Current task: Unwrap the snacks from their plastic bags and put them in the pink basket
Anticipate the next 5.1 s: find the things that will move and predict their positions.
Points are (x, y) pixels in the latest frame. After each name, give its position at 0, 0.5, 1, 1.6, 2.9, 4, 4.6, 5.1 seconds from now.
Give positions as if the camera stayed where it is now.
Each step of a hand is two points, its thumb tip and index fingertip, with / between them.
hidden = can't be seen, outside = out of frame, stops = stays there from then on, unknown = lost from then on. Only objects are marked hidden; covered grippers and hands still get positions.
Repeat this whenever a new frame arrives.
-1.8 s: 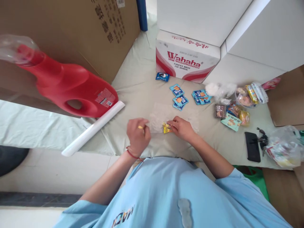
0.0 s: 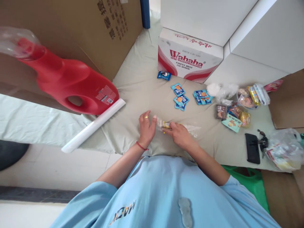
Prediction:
yellow snack packets: (168, 126) (171, 128) (173, 123) (173, 122) (170, 124) (213, 130) (225, 130) (225, 129)
clear plastic wrap sheet: (168, 125) (171, 128) (175, 123) (175, 122) (170, 122) (210, 130) (222, 131) (221, 129)
left hand: (155, 118)/(152, 113) (157, 128)/(157, 129) (170, 135)/(171, 123) (173, 135)/(177, 123) (170, 125)/(166, 115) (186, 145)/(192, 147) (170, 139)/(177, 139) (171, 139)/(177, 138)
right hand: (168, 132)/(163, 130) (174, 136)/(166, 130) (181, 134)/(177, 129) (184, 131)/(183, 130) (174, 125)/(174, 119) (207, 129)/(208, 127) (221, 131)/(220, 125) (224, 125)/(221, 127)

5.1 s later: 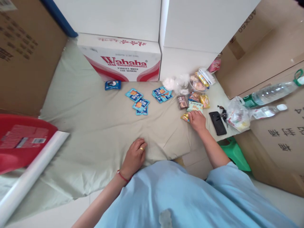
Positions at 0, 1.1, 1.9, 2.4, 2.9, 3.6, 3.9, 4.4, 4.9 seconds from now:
clear plastic wrap sheet: (184, 91) (184, 91) (175, 107) (147, 138) (143, 138) (146, 138) (148, 135) (148, 134) (146, 137)
left hand: (142, 150)/(149, 146) (135, 151)/(141, 149) (130, 153)/(133, 150) (142, 137)/(143, 140) (139, 136)/(139, 139) (140, 140)/(137, 139) (138, 137)/(137, 135) (120, 135)/(119, 138) (120, 148)/(118, 143)
right hand: (189, 113)/(189, 115) (190, 117)/(192, 109) (179, 104)/(181, 109) (155, 135)/(158, 136) (149, 146)/(150, 139) (157, 131)/(158, 131) (159, 131)/(159, 131) (169, 129)/(171, 129) (170, 120)/(169, 119)

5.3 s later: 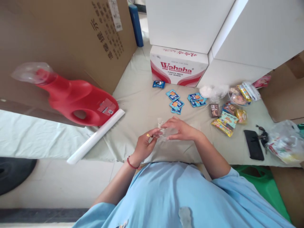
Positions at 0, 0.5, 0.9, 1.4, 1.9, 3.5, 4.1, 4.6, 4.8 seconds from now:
clear plastic wrap sheet: (166, 131) (171, 136) (168, 138) (169, 139) (173, 134) (175, 137) stops
left hand: (156, 137)/(159, 130) (164, 124)/(162, 125) (144, 128)/(144, 129) (165, 128)/(163, 128) (149, 118)/(149, 121) (164, 128)/(163, 118) stops
right hand: (166, 134)/(162, 128) (171, 142)/(166, 144) (190, 148)/(185, 149) (173, 132)/(173, 130) (196, 124)/(195, 127) (197, 90)/(195, 91) (199, 99)/(201, 97) (202, 104)/(197, 97) (201, 105)/(196, 97)

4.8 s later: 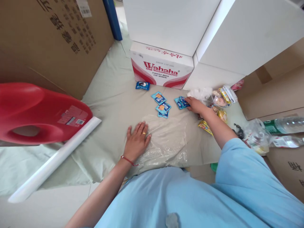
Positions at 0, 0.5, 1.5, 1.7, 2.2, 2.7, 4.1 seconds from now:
clear plastic wrap sheet: (165, 141) (165, 141) (165, 141) (165, 141) (165, 141) (161, 144) (160, 129)
stack of blue snack packets: (183, 102) (183, 99) (169, 120) (162, 138) (161, 136) (162, 136) (163, 133)
left hand: (150, 135)/(149, 125) (150, 135)/(150, 124) (150, 135)/(149, 124) (151, 135)/(150, 124) (146, 134)/(146, 124) (132, 153)/(144, 143) (155, 136)/(156, 129)
right hand: (188, 107)/(184, 100) (187, 100)/(184, 95) (173, 120)/(168, 118) (164, 136)/(156, 136) (165, 134)/(161, 128) (179, 156)/(175, 153) (158, 117)/(158, 113)

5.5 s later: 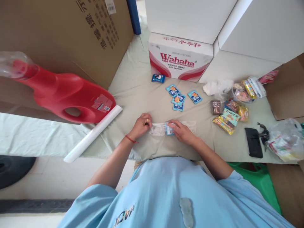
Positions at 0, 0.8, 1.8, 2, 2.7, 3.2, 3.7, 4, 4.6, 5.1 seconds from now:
clear plastic wrap sheet: (167, 129) (172, 128) (180, 125) (181, 128) (168, 123) (178, 121) (187, 140) (206, 120) stops
stack of blue snack packets: (170, 129) (172, 128) (175, 125) (175, 127) (168, 123) (178, 121) (187, 140) (206, 120) stops
clear plastic wrap sheet: (219, 89) (219, 89) (219, 89) (219, 89) (219, 89) (219, 89) (219, 89) (219, 89) (227, 89) (180, 125)
left hand: (148, 126)/(150, 129) (157, 126)/(156, 133) (175, 133)/(179, 127) (174, 135)/(178, 126) (170, 145)/(171, 144) (160, 136)/(162, 135) (184, 141)/(184, 139) (169, 134)/(168, 134) (150, 140)/(152, 140) (178, 133)/(177, 129)
right hand: (174, 131)/(166, 127) (174, 139)/(167, 136) (185, 135)/(179, 133) (190, 129)/(192, 122) (167, 125)/(168, 123) (181, 124)/(177, 121) (189, 134)/(184, 132) (208, 118)/(203, 115) (227, 94)/(226, 96) (181, 131)/(181, 132)

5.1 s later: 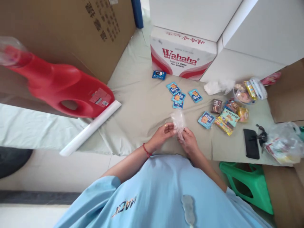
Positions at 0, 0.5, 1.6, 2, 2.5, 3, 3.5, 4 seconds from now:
clear plastic wrap sheet: (179, 123) (180, 129) (167, 131) (170, 133) (167, 135) (175, 132) (170, 129) (168, 129)
single blue snack packet: (173, 89) (173, 89) (173, 89) (173, 89) (173, 89) (173, 89) (173, 89) (172, 83)
left hand: (177, 131)/(175, 127) (175, 132)/(173, 133) (141, 131)/(141, 131) (157, 134)/(163, 128) (148, 115)/(149, 117) (160, 128)/(163, 122) (156, 128)/(157, 117) (156, 128)/(157, 117)
right hand: (180, 129)/(179, 130) (182, 132)/(181, 135) (193, 108)/(193, 111) (177, 142)/(173, 132) (192, 150)/(185, 150) (196, 136)/(190, 129) (192, 112)/(189, 114) (168, 81)/(172, 83)

